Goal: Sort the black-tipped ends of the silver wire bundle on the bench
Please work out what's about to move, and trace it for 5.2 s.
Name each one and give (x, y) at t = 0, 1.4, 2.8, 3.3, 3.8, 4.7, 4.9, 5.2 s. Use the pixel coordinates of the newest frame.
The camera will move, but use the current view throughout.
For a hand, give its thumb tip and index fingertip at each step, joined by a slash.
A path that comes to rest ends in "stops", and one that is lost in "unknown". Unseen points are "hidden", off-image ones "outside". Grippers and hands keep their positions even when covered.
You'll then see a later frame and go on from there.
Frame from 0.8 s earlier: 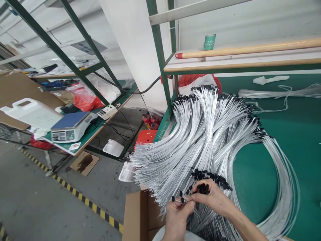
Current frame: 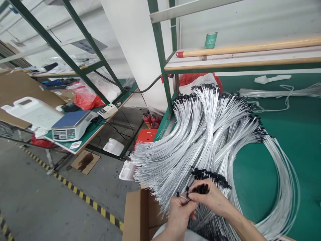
silver wire bundle with black tips: (205, 214) (205, 219) outside outside outside outside outside outside
left hand: (197, 199)/(196, 211) (199, 234)/(186, 202) unknown
right hand: (190, 196)/(190, 196) (189, 190)/(190, 192) (193, 217)/(189, 215) (197, 209)/(189, 196) (191, 194)/(188, 187) (191, 209)/(184, 205) (188, 203)/(183, 199) (187, 199)/(184, 198)

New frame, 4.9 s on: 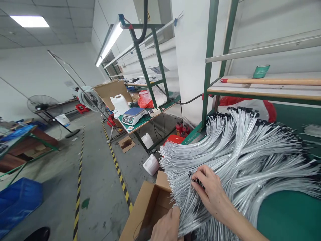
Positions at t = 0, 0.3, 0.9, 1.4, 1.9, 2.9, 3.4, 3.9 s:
silver wire bundle with black tips: (191, 216) (191, 220) (189, 215) (163, 167) (177, 151) (198, 142) (199, 141) (200, 140)
left hand: (176, 234)/(179, 217) (176, 233)/(179, 219) (173, 217)/(177, 211) (169, 164)/(165, 162) (207, 135)/(192, 118) (202, 150)/(198, 150) unknown

